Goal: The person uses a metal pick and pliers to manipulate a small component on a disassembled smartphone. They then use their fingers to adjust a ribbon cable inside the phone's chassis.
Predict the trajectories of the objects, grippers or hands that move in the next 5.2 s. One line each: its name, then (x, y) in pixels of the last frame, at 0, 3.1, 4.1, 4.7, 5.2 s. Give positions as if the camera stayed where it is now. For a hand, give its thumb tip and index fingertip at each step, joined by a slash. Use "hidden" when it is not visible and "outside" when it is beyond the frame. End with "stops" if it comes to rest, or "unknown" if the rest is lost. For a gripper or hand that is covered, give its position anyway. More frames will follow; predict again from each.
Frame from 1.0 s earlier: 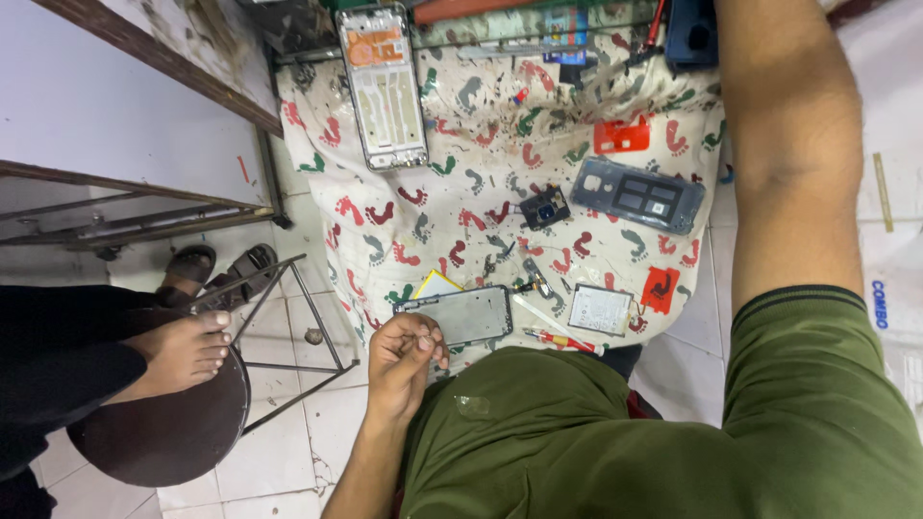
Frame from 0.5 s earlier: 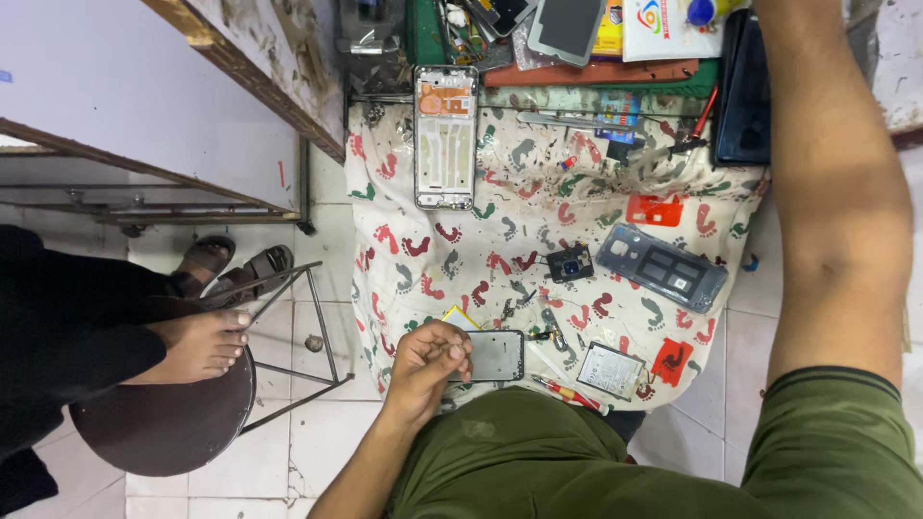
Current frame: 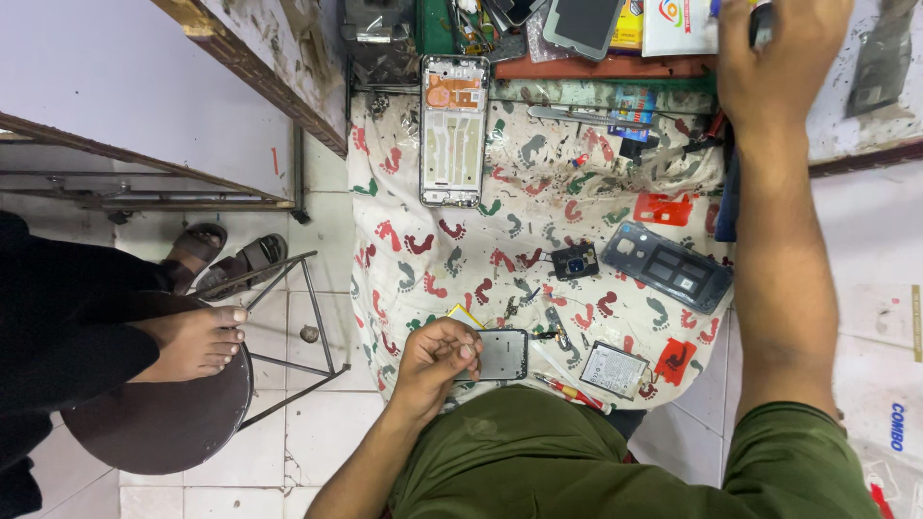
left hand: (467, 350)/(467, 346) (460, 350)/(459, 345) (454, 343)/(455, 340) stops

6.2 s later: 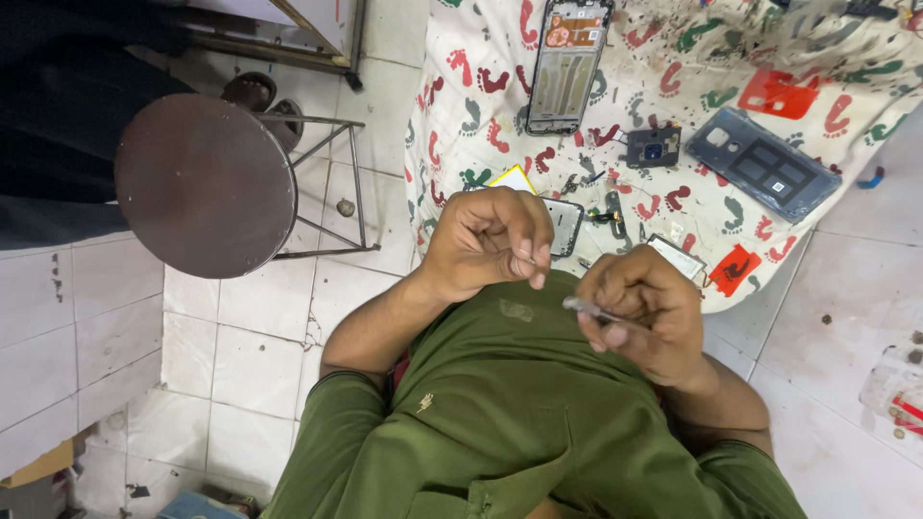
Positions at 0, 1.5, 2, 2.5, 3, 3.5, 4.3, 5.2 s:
metal cutting pliers: (603, 314) (616, 325) (614, 338) (606, 339) (603, 335) (608, 337) (610, 343) (619, 337)
tiny phone component: hidden (562, 315) (567, 336) (556, 333) (552, 329) (557, 323) (561, 330) (567, 338)
left hand: (524, 267)/(518, 252) (550, 317)/(547, 308) (555, 338)/(557, 317) (556, 336)/(551, 317) (567, 329)/(550, 317) (567, 326)/(547, 309) (568, 337)/(553, 315) (562, 332)/(557, 317)
right hand: (610, 320)/(613, 294) (595, 329)/(638, 341) (593, 340)/(644, 348) (587, 347)/(635, 349) (582, 346)/(631, 352) (593, 333)/(631, 351) (594, 329)/(632, 353) (602, 339)/(641, 342)

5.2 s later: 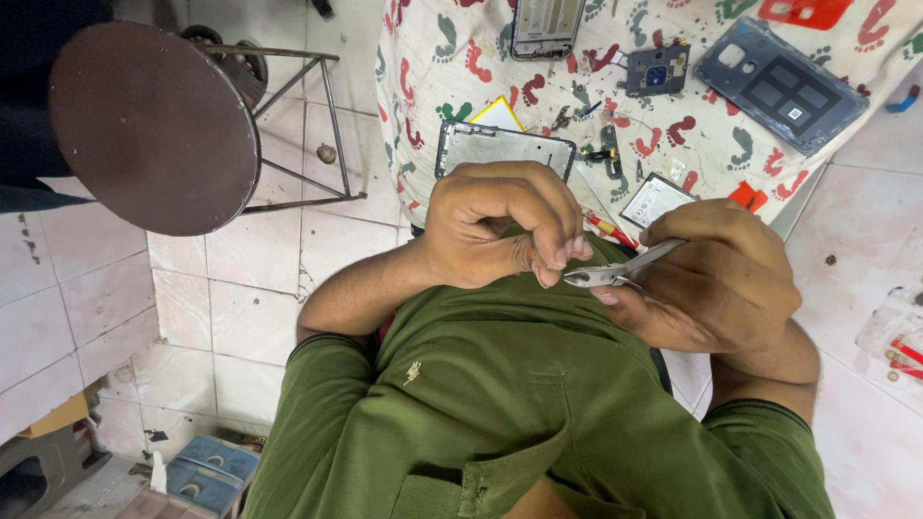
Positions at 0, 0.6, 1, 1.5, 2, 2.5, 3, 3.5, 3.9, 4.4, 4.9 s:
metal cutting pliers: (620, 272) (612, 285) (610, 280) (610, 286) (612, 289) (613, 280) (619, 276) (620, 273) (615, 270) (601, 267) (605, 275)
left hand: (558, 267)/(552, 251) (560, 289)/(552, 269) (558, 285)/(552, 271) (562, 293)/(553, 270) (558, 289)/(551, 266) (551, 278)/(548, 259) (566, 260)/(560, 254) (556, 258)/(559, 254) (549, 259)/(548, 253) (543, 255)/(542, 258) (548, 272)/(546, 261)
right hand: (601, 276)/(644, 278) (598, 291)/(645, 293) (589, 290)/(639, 282) (585, 295)/(636, 288) (598, 279)/(636, 298) (599, 273)/(640, 291) (602, 280)/(651, 283) (597, 275)/(650, 283) (594, 276)/(645, 278) (598, 283)/(630, 274) (596, 289)/(629, 278)

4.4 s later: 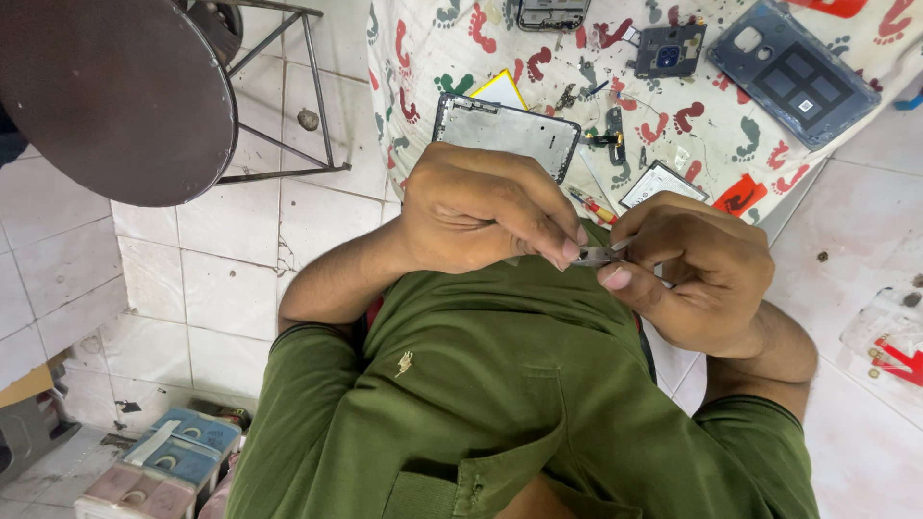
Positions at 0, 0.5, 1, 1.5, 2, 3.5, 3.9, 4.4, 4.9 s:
metal cutting pliers: (609, 255) (614, 264) (606, 259) (604, 261) (604, 254) (612, 284) (602, 276) (606, 282) (596, 273)
tiny phone component: (574, 258) (567, 267) (575, 262) (576, 261) (576, 252) (560, 284) (554, 281) stops
left hand: (553, 244)/(552, 247) (558, 262)/(556, 251) (554, 251)/(563, 249) (557, 257)/(563, 249) (553, 249)/(559, 239) (551, 284)/(549, 271) (537, 275)/(540, 267) (540, 278)/(533, 268) (536, 270)/(540, 261)
right hand: (606, 272)/(638, 263) (604, 279)/(638, 268) (609, 266)/(635, 263) (622, 270)/(642, 280) (619, 261)/(649, 279) (584, 291)/(639, 287) (585, 282)/(622, 274) (581, 279)/(624, 288) (584, 285)/(614, 273)

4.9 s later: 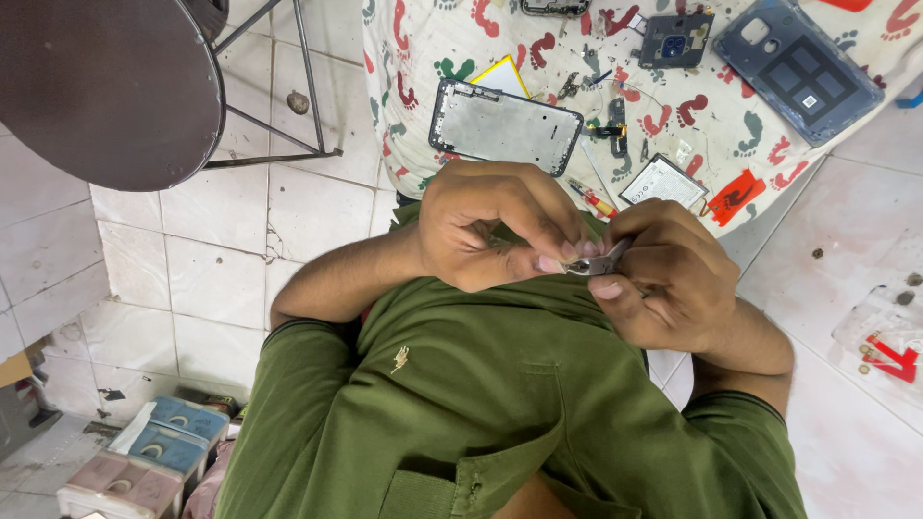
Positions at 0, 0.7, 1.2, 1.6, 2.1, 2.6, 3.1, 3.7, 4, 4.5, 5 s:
metal cutting pliers: (604, 262) (625, 260) (631, 255) (623, 248) (610, 248) (606, 261) (602, 263) (601, 256) (614, 253) (629, 253) (623, 248)
tiny phone component: (562, 265) (573, 260) (568, 246) (557, 230) (548, 224) (546, 228) (542, 230) (545, 230) (558, 224) (572, 217) (568, 214)
left hand: (547, 259)/(552, 250) (559, 257)/(558, 245) (550, 260)/(516, 245) (539, 243)/(509, 229) (521, 239)/(508, 224) (526, 240)/(520, 188) (527, 235)/(524, 180) (531, 232)/(528, 172) (545, 225)/(540, 171) (560, 229)/(566, 218) (554, 225)/(554, 212)
right hand: (592, 275)/(623, 263) (595, 272)/(645, 271) (613, 258)/(668, 274) (613, 256)/(652, 268) (607, 246)/(640, 261) (593, 253)/(640, 269) (590, 262)/(636, 278) (595, 248)/(631, 270) (600, 243)/(639, 265) (612, 239)/(653, 267) (611, 243)/(645, 267)

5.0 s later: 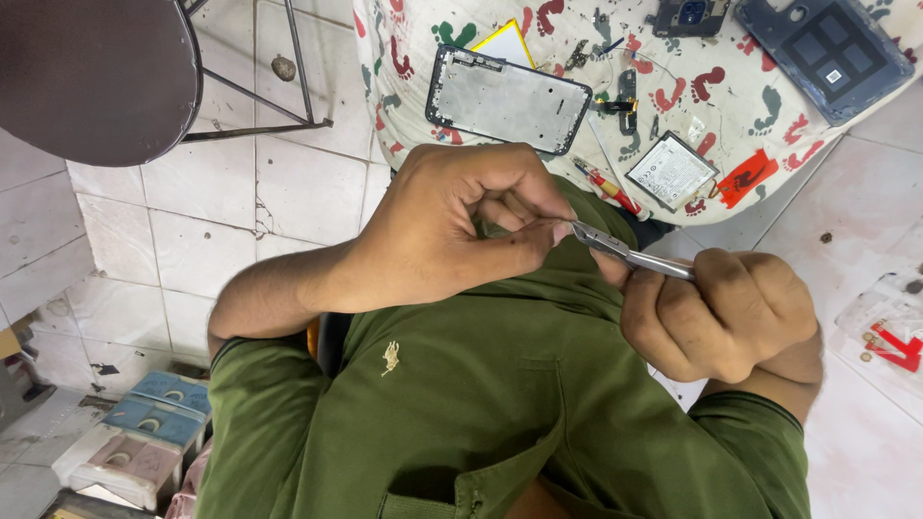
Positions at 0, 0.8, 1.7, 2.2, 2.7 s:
metal cutting pliers: (629, 255) (627, 267) (565, 263) (584, 244) (646, 235)
tiny phone component: (570, 222) (556, 237) (565, 243) (576, 232) (590, 219)
left hand: (553, 233)/(554, 220) (555, 238)/(521, 229) (566, 229)/(543, 230) (562, 234)/(575, 225) (568, 216)/(572, 207)
right hand: (616, 249)/(652, 279) (614, 266)/(656, 292) (563, 264)/(579, 267) (584, 251)/(602, 249) (613, 261)/(674, 256)

